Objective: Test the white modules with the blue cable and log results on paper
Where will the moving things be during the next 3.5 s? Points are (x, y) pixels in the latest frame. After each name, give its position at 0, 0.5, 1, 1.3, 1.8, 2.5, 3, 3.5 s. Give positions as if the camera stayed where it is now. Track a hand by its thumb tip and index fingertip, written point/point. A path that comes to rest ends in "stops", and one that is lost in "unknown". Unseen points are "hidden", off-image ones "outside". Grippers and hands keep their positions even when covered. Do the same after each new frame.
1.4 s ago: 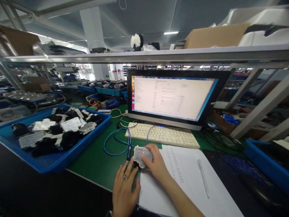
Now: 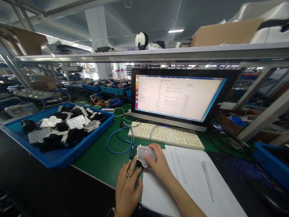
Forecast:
blue cable: (121, 141) (121, 141) (121, 141) (121, 141) (121, 141) (121, 140) (122, 127) (127, 130)
left hand: (136, 177)/(142, 168) (137, 177)/(142, 168) (137, 178)/(142, 169) (137, 177)/(142, 168) (137, 177)/(142, 168) (131, 154)/(130, 152) (135, 145)/(134, 141) (141, 149)/(142, 144)

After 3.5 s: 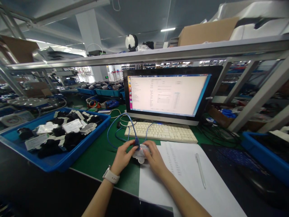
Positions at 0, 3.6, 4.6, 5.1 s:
blue cable: (121, 130) (118, 137) (118, 136) (108, 137)
white pen: (200, 170) (200, 170) (193, 164) (195, 181)
left hand: (136, 146)/(137, 142) (135, 152)/(138, 147) (136, 152)/(138, 148) (128, 147)/(125, 142)

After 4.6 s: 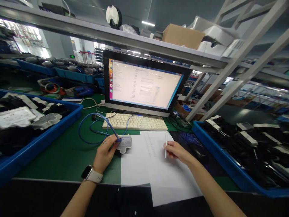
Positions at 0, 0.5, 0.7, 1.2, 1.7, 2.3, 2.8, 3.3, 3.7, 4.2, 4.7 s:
blue cable: (97, 128) (82, 130) (82, 130) (82, 129) (83, 129) (83, 130) (83, 130) (83, 131) (83, 131) (82, 129) (82, 129)
white pen: (166, 146) (166, 158) (165, 158) (164, 158) (165, 158) (165, 158) (169, 154) (171, 154) (171, 153) (174, 158) (171, 158)
left hand: (118, 143)/(120, 139) (108, 139)/(104, 134) stops
right hand: (164, 149)/(165, 151) (155, 156)/(159, 161) (155, 156)/(158, 163) (155, 156)/(158, 163) (155, 156)/(159, 163) (155, 156)/(160, 162) (157, 150)/(156, 151) (158, 152)/(159, 155) (159, 151)/(160, 156) (162, 156)/(165, 161) (160, 157)/(163, 162)

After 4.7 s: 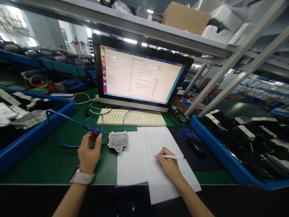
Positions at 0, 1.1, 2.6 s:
white pen: (170, 157) (171, 157) (172, 145)
right hand: (158, 154)/(162, 159) (159, 154)/(162, 159) (166, 144)/(170, 153)

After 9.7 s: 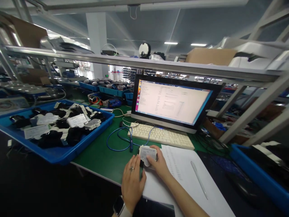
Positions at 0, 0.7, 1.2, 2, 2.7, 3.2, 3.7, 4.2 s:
left hand: (140, 170)/(140, 157) (139, 171)/(139, 157) (138, 175)/(137, 158) (141, 169)/(140, 156) (140, 170)/(139, 156) (140, 170)/(139, 156) (140, 170)/(139, 156) (132, 145)/(130, 144)
right hand: (148, 156)/(150, 148) (148, 156)/(149, 148) (147, 155)/(148, 148) (148, 158)/(149, 146) (147, 156)/(148, 146) (147, 156)/(148, 146) (148, 156)/(149, 146) (153, 150)/(148, 145)

